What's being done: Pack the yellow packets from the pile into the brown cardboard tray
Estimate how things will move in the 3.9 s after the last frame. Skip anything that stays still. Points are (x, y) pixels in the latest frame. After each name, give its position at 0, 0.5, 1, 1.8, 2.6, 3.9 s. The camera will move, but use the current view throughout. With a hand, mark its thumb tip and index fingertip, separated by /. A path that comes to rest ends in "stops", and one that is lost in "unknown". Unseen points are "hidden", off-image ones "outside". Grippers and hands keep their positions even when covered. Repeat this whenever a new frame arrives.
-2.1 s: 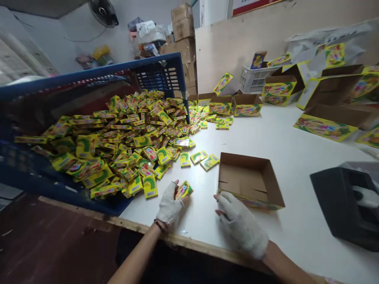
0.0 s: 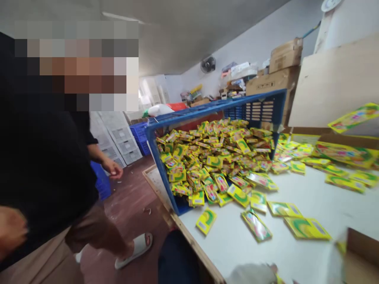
stack of yellow packets: hidden outside (292, 283) (292, 274) (293, 273) outside
yellow packet: (206, 222) (214, 218) hidden hidden hidden hidden
left hand: (266, 273)/(263, 257) (221, 224)/(217, 212) (265, 248)/(274, 252) (267, 249)/(267, 253) unknown

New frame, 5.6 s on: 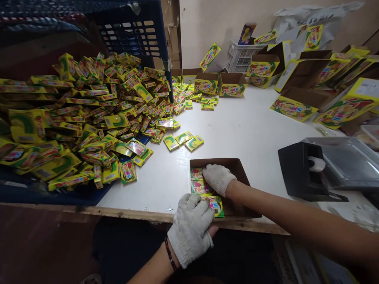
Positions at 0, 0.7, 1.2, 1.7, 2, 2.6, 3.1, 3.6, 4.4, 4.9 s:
yellow packet: (128, 171) (138, 175) (201, 169) (217, 177) (199, 181) (200, 185) stops
yellow packet: (137, 147) (137, 147) (137, 147) (150, 160) (158, 169) (204, 165) (196, 172) stops
yellow packet: (143, 157) (143, 157) (143, 157) (143, 157) (143, 157) (143, 157) (143, 157) (148, 156) (182, 153) (230, 197)
left hand: (218, 231)/(212, 221) (142, 179)/(141, 170) (175, 166)/(180, 155) (140, 155)/(143, 155) (158, 156)/(153, 154) (195, 171)/(195, 172) (187, 172)/(184, 165) (152, 163)/(145, 156) (184, 161)/(183, 149) (218, 221)/(214, 212)
right hand: (209, 174)/(206, 175) (211, 173)/(206, 172) (202, 164)/(200, 157) (216, 167)/(213, 170) (198, 177)/(196, 176) (211, 161)/(206, 162) (203, 175)/(200, 176) (203, 165)/(198, 167) (185, 161)/(183, 160) (233, 192)/(227, 189)

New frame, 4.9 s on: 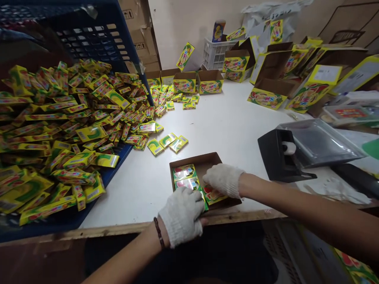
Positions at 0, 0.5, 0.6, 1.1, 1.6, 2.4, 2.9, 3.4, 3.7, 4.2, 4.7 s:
yellow packet: (213, 194) (216, 203) stops
yellow packet: (155, 147) (155, 147) (155, 147) (157, 146) (174, 157) (212, 183) (208, 183) (208, 185) (208, 185) (208, 185) hidden
left hand: (205, 220)/(202, 211) (192, 223)/(200, 213) (195, 225)/(201, 215) (161, 155)/(155, 144) unknown
right hand: (218, 188)/(213, 186) (224, 204)/(215, 200) (223, 205)/(212, 200) (228, 214)/(218, 209) (193, 171)/(184, 166) (215, 177)/(213, 173) (219, 184)/(211, 175) (222, 192)/(212, 179) (219, 189)/(211, 179) (215, 188)/(212, 181) unknown

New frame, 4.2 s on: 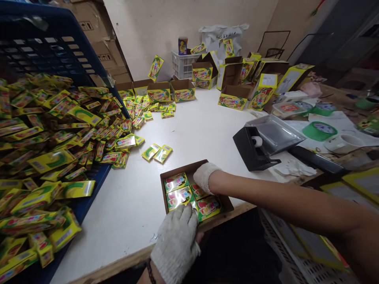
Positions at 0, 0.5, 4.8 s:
left hand: (193, 229)/(196, 216) (196, 232)/(197, 216) (182, 224)/(181, 214)

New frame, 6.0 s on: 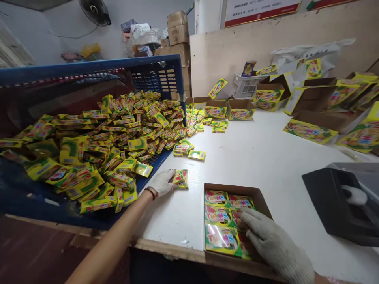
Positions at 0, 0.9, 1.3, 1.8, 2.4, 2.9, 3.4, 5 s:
yellow packet: (197, 155) (197, 155) (197, 155) (197, 155) (201, 154) (211, 163) (242, 192) hidden
yellow packet: (181, 179) (190, 175) (195, 177) (244, 188) (241, 209) (256, 217) (256, 217) hidden
yellow packet: (181, 149) (181, 149) (181, 149) (181, 149) (181, 149) (181, 149) (181, 149) (188, 166)
left hand: (176, 184)/(176, 172) (192, 182)/(185, 173) (193, 185)/(184, 167) (244, 206)/(225, 172) (200, 161)/(202, 154) (217, 169)/(210, 158) (261, 240)/(244, 234) (195, 169)/(187, 157)
right hand: (250, 225)/(235, 214) (263, 243)/(251, 237) (252, 237)/(241, 225) (248, 192)/(240, 182) (246, 220)/(239, 214) (244, 186)/(232, 178) (251, 190)/(249, 187) (236, 200)/(229, 184)

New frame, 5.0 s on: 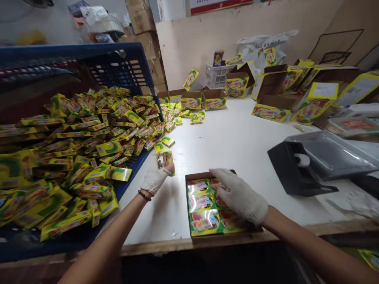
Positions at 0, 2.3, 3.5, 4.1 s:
yellow packet: hidden (153, 187) (179, 184) (198, 183)
left hand: (174, 164)/(166, 154) (150, 196)/(147, 183) (168, 183)/(180, 183) (158, 178)/(160, 170)
right hand: (213, 186)/(206, 172) (225, 198)/(217, 195) (194, 187)/(191, 180) (206, 181)/(205, 177)

